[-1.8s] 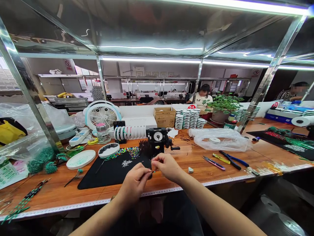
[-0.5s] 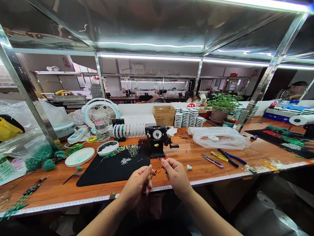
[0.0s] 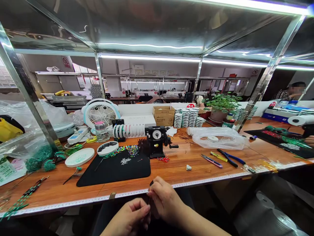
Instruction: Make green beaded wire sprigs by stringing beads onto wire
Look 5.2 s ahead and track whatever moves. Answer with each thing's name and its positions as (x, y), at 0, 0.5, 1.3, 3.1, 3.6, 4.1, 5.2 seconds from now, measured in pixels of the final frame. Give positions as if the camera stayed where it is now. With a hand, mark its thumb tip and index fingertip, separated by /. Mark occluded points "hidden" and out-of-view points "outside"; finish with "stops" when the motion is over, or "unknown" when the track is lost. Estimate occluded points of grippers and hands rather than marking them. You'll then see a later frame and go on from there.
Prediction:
thin dark beaded cord: (149, 197) (143, 210) (140, 192) hidden (151, 194) (149, 193) (144, 183)
blue-handled pliers: (229, 157) (229, 157) (229, 157) (234, 151) (179, 198) hidden (160, 192)
left hand: (152, 205)/(145, 217) (144, 218)/(142, 233) (140, 179)/(141, 182) unknown
right hand: (152, 192)/(151, 198) (145, 200)/(147, 207) (136, 203)/(139, 206) (232, 154)/(234, 156) (181, 207)/(180, 218) unknown

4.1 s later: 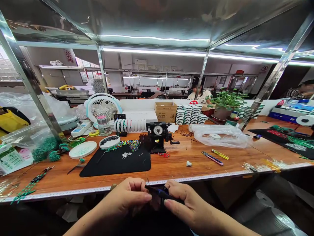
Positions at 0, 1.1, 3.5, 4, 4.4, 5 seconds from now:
thin dark beaded cord: (148, 185) (144, 176) (174, 160) (192, 154) (190, 145) (190, 149)
blue-handled pliers: hidden (159, 184) (236, 148) stops
pink and blue thread snips: (212, 158) (212, 158) (212, 149) (215, 135) (213, 143) (212, 147)
left hand: (152, 195)/(148, 199) (142, 177)/(144, 172) (182, 163)/(173, 165) (193, 154)/(189, 159) (189, 147)/(187, 151) (192, 149)/(191, 152)

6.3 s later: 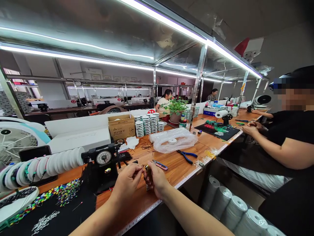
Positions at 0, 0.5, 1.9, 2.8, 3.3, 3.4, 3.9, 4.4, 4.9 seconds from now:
thin dark beaded cord: (144, 167) (144, 168) (145, 167) (113, 197) outside outside outside outside outside
yellow lighter: (147, 168) (148, 170) (149, 170) (170, 160) (171, 170) stops
left hand: (143, 169)/(146, 173) (144, 169)/(145, 174) (144, 169)/(147, 174) (114, 197)/(112, 198) outside outside outside outside outside
right hand: (149, 161)/(146, 175) (149, 164)/(147, 175) (150, 164)/(147, 175) (166, 161)/(168, 161) unknown

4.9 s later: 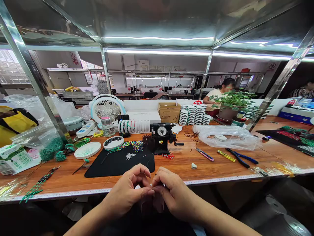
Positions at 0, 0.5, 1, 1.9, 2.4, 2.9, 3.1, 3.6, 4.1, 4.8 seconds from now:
thin dark beaded cord: (152, 186) (153, 182) (152, 185) (148, 186) (148, 185) (148, 185) (148, 183) (146, 184) stops
left hand: (155, 190)/(150, 178) (153, 185)/(153, 186) (153, 189)/(153, 192) (149, 188)/(146, 196) (148, 189)/(144, 197) (147, 183)/(143, 192) (144, 182)/(143, 190) (144, 183)/(145, 191) (145, 184)/(146, 194) (145, 186)/(145, 195)
right hand: (158, 187)/(155, 192) (159, 178)/(157, 185) (159, 180)/(155, 186) (149, 187)/(146, 191) (148, 187)/(147, 198) (150, 184)/(149, 191) (149, 182)/(148, 187) (147, 183)/(146, 188) stops

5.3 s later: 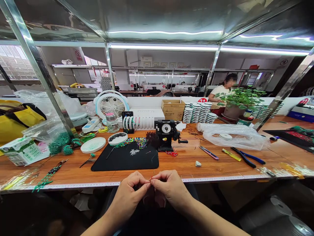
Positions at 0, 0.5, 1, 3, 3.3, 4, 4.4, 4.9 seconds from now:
thin dark beaded cord: (151, 181) (151, 181) (150, 180) hidden (144, 131) (140, 118) (142, 123) (142, 126)
right hand: (151, 180)/(150, 187) (153, 179)/(151, 185) (151, 176)/(154, 184) (143, 144)/(142, 145) (150, 124)/(149, 128) (144, 116)/(142, 116) stops

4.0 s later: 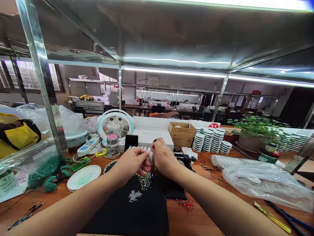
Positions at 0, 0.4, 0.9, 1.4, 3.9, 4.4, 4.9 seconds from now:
thin dark beaded cord: (150, 152) (152, 158) (150, 161) (149, 164) hidden hidden hidden
black winding machine crank handle: hidden hidden hidden hidden (196, 185) (200, 190) (200, 191)
left hand: (152, 153)/(149, 159) (153, 164)/(151, 168) (151, 168)/(150, 173) (151, 169)/(150, 173) unknown
right hand: (155, 149)/(152, 149) (155, 147)/(153, 147) (154, 148)/(153, 147) (154, 149)/(149, 150) (198, 189)/(195, 186) (199, 189)/(202, 195) (202, 192)/(204, 197)

